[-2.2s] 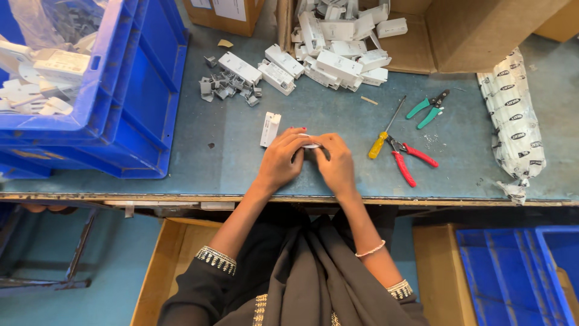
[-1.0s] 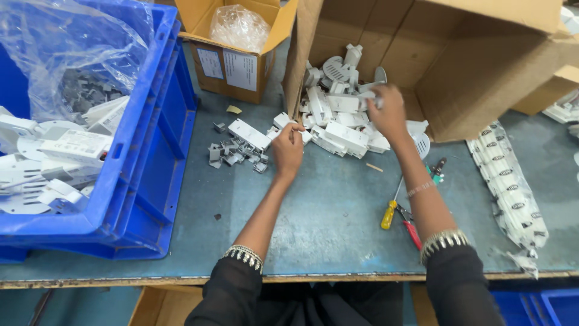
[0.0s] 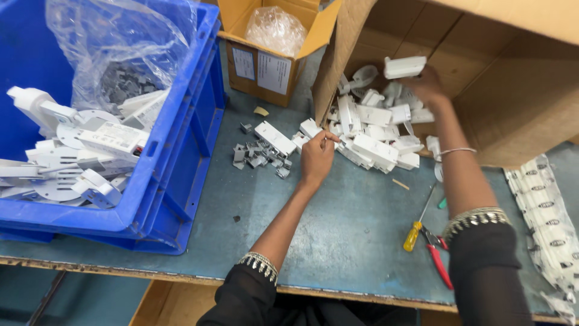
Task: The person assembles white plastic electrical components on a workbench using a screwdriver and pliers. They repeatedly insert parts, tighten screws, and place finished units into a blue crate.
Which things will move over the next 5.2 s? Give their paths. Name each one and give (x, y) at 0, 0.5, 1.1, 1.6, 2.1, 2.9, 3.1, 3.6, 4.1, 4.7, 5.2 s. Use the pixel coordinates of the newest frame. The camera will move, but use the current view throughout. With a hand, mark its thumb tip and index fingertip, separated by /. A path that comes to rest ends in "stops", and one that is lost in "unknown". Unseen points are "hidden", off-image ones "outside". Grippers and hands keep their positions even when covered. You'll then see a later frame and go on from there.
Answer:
white light fixture with round slotted plate: (401, 76) (415, 141) (375, 217) (363, 211) (343, 189) (345, 205) (348, 207) (344, 182) (342, 186) (338, 188) (337, 188)
left hand: (330, 140)/(336, 140) (364, 163)/(371, 153) (375, 181)/(378, 177) (379, 194)/(385, 183) (344, 168)/(323, 157) (345, 214)/(358, 175) (354, 218)/(366, 181) (361, 187)/(354, 184) (368, 197)/(358, 190) (362, 217)/(357, 215) (360, 214)/(357, 213)
right hand: (398, 78)/(401, 68) (424, 129)/(400, 135) (375, 204)/(358, 206) (368, 198)/(345, 202) (372, 224)/(369, 210) (363, 221)/(363, 219) (363, 220)/(364, 218) (361, 221)/(361, 220) (362, 221)/(362, 219) (370, 218)/(369, 218) (368, 221)/(368, 214)

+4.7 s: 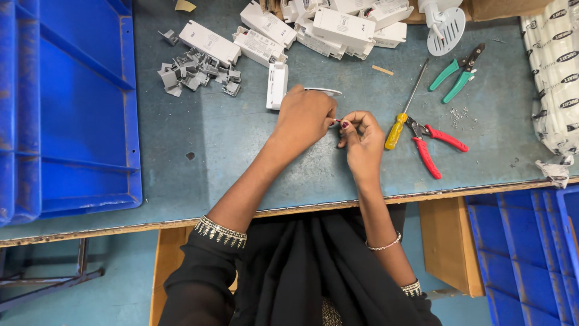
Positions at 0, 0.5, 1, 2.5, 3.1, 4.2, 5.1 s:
white light fixture with round slotted plate: (297, 91) (295, 90) (294, 90) (292, 86) (258, 159) (274, 172) (277, 169)
white rectangular LED driver: (344, 26) (344, 26) (344, 26) (382, 121) (346, 180) (342, 192) (343, 184)
yellow-handled screwdriver: (403, 116) (403, 116) (403, 116) (403, 116) (407, 169) (346, 264) (319, 258)
left hand: (334, 122)/(326, 120) (330, 118)/(327, 118) (331, 116)/(331, 115) (335, 99)/(338, 97) (309, 167)/(309, 161) (319, 191)/(317, 186) (321, 190)/(316, 182)
right hand: (344, 120)/(343, 121) (342, 124)/(341, 116) (339, 125)/(339, 123) (397, 114)/(382, 113) (410, 151)/(394, 139) (334, 199)/(332, 179) (325, 194)/(331, 190)

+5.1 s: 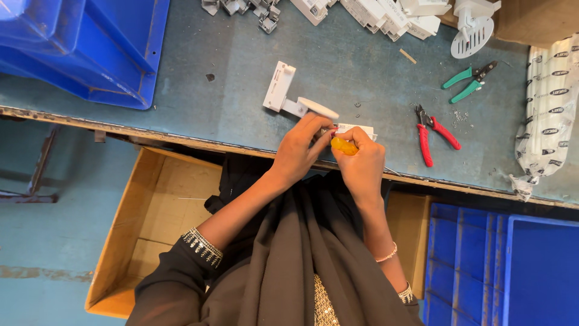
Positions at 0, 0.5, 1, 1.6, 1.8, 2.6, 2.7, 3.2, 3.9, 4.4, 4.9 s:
yellow-handled screwdriver: (351, 149) (351, 147) (445, 143) (428, 143) (422, 138) (415, 129) (411, 127) (412, 127) (408, 126) (413, 128) (414, 135)
right hand: (335, 140)/(341, 138) (335, 144)/(345, 143) (429, 118)/(434, 120) (521, 140)/(445, 161) (505, 131)/(435, 155) (491, 114)/(427, 145) (486, 110)/(424, 143) (488, 111)/(426, 142) (481, 111)/(422, 139) (493, 114)/(431, 143) (499, 129)/(432, 146)

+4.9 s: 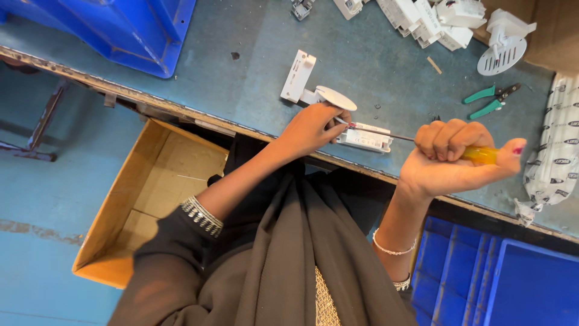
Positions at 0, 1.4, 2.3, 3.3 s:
yellow-handled screwdriver: (439, 147) (435, 130) (420, 118) (422, 117)
right hand: (534, 154)/(457, 161) (520, 125)/(446, 146) (494, 102)/(429, 130) (482, 92)/(429, 128)

